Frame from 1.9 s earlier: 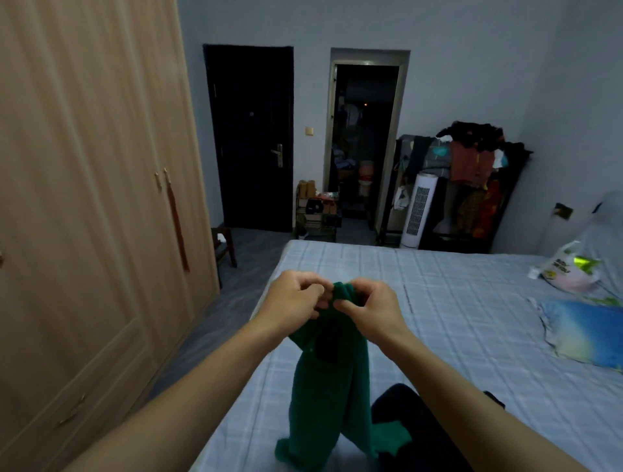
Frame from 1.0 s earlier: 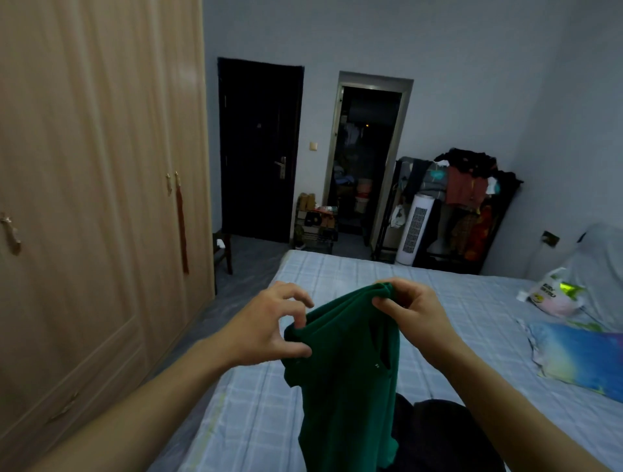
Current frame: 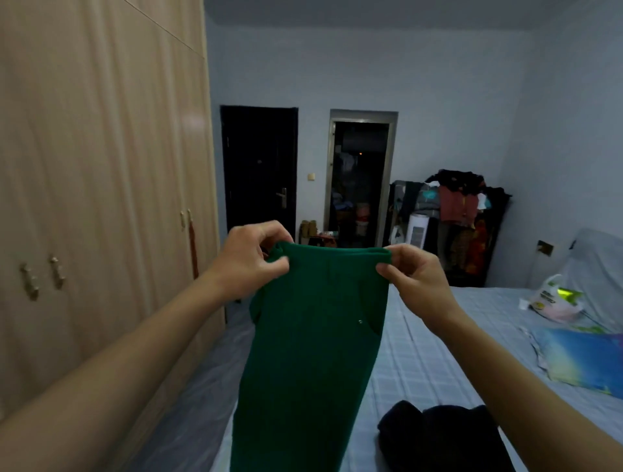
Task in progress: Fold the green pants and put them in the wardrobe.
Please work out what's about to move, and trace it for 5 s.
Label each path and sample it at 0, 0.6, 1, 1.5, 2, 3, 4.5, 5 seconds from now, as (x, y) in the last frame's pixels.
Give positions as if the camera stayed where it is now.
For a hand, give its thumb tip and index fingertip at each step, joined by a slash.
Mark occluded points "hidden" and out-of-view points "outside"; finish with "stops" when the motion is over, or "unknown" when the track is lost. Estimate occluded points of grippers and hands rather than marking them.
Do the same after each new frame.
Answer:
green pants: (310, 350) outside (424, 437) (323, 299) (325, 307) outside (316, 471) outside
left hand: (287, 259)/(293, 251) (334, 355)/(348, 350) (338, 319)/(346, 310) (308, 238)/(311, 230) (294, 301)/(301, 288) outside/(289, 458) (298, 409)/(296, 402) (306, 443)/(305, 423)
right hand: (377, 266)/(375, 258) (464, 348)/(470, 344) (445, 319)/(451, 313) (366, 247)/(367, 242) (363, 304)/(361, 298) outside (336, 416)/(339, 411) (316, 446)/(321, 426)

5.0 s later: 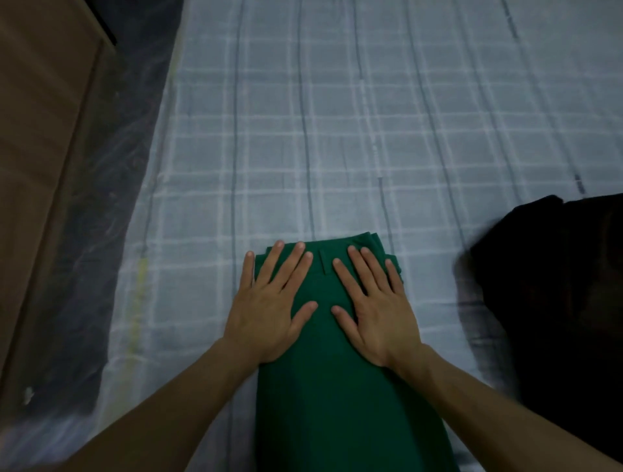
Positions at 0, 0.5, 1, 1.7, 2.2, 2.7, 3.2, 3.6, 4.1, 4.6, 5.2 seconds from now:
green pants: (336, 360) (336, 360) (336, 360) (338, 349) (336, 311) (331, 303) (331, 303) (330, 304) (356, 375) hidden hidden
left hand: (312, 301)/(304, 257) (346, 414)/(332, 351) outside/(325, 469) outside/(305, 460) (273, 271)/(276, 260) (331, 323)/(324, 271) (318, 369)/(312, 322) (282, 356)/(300, 342) (258, 418)/(284, 385) unknown
right hand: (336, 304)/(341, 260) (345, 388)/(349, 330) outside/(408, 457) (435, 449)/(427, 435) (399, 264)/(395, 255) (338, 326)/(339, 275) (360, 364)/(366, 313) (388, 355)/(379, 330) (440, 385)/(429, 359) unknown

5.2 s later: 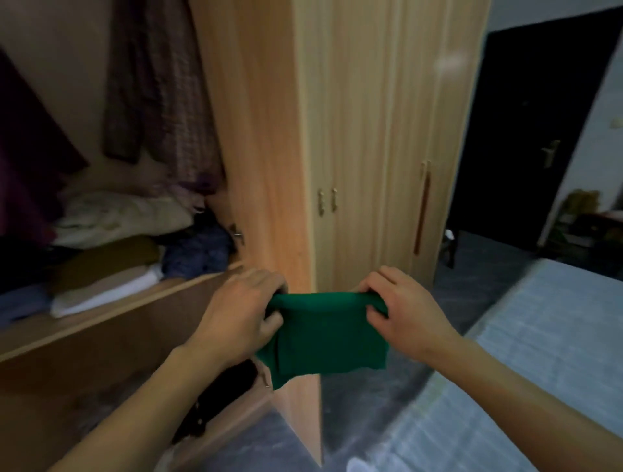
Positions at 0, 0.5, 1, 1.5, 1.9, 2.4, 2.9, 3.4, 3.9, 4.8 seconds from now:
green pants: (326, 334) (84, 352) (70, 323) (147, 251) (145, 235) (121, 237) (128, 252) (121, 255) stops
left hand: (275, 318)/(278, 300) (13, 345)/(9, 328) (14, 321)/(12, 303) (108, 245)/(108, 235) (111, 229)/(114, 222) (85, 221)/(89, 216) (122, 242)/(113, 237) (116, 244)/(106, 239) (109, 253)/(105, 258) (129, 282)/(124, 268)
right hand: (371, 310)/(363, 295) (140, 312)/(126, 300) (114, 286)/(102, 279) (172, 230)/(167, 223) (166, 213)/(161, 208) (139, 214)/(133, 209) (122, 234)/(124, 226) (127, 245)/(130, 237) (129, 256)/(133, 243) (148, 277)/(153, 260)

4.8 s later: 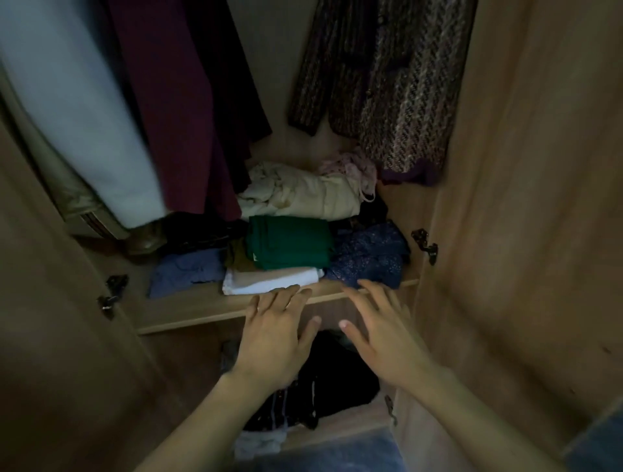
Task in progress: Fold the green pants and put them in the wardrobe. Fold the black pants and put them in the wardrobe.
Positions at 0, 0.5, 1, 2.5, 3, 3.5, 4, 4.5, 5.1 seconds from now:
left hand: (317, 315)/(309, 287) (311, 364)/(309, 322) outside unknown
right hand: (344, 318)/(345, 286) (361, 374)/(376, 327) outside unknown

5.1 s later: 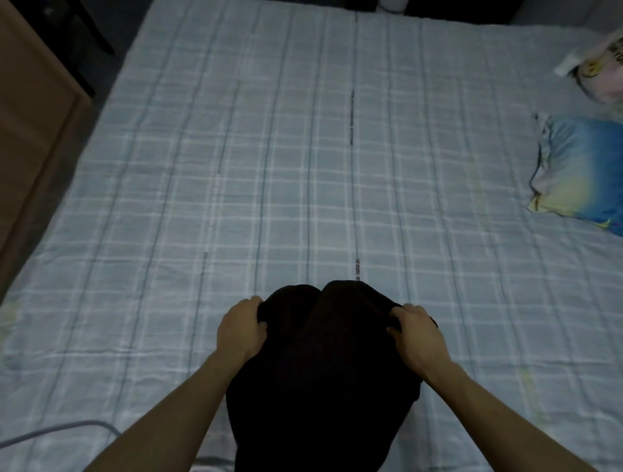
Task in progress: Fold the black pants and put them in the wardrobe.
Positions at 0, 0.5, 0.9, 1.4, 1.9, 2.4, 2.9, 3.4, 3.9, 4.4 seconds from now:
black pants: (326, 375) (333, 315) (310, 271) (213, 416) (220, 370) (227, 355) (227, 355) (227, 355) (202, 402) outside
left hand: (261, 321)/(261, 319) (239, 266)/(253, 244) outside outside outside/(7, 402) outside outside outside outside unknown
right hand: (391, 324)/(391, 325) (458, 281)/(455, 277) (609, 313)/(599, 285) (358, 441)/(339, 422) outside/(238, 418) outside outside outside/(208, 450) outside unknown

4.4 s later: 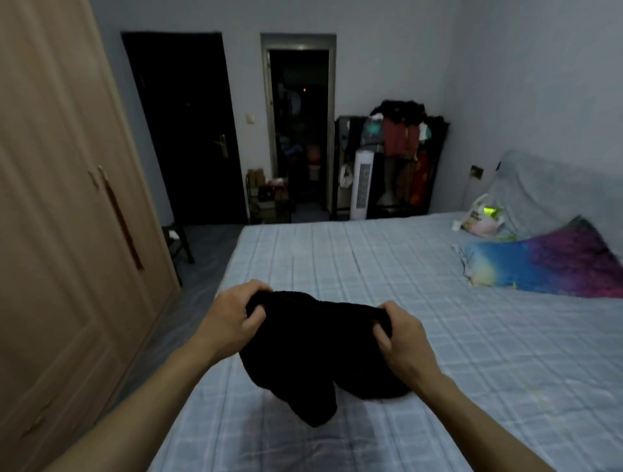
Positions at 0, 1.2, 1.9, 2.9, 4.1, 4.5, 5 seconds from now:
black pants: (321, 346) (341, 437) (345, 410) (316, 338) (322, 271) (329, 339) (324, 384)
left hand: (262, 306)/(272, 297) (222, 431)/(232, 409) (255, 354)/(269, 340) (254, 284)/(259, 275) (272, 241)/(277, 231) (276, 348)/(283, 340) (263, 427)/(270, 420)
right hand: (376, 323)/(377, 323) (411, 372)/(408, 382) (459, 337)/(462, 334) (370, 282)/(367, 276) (383, 241)/(380, 233) (400, 339)/(397, 330) (418, 427)/(412, 420)

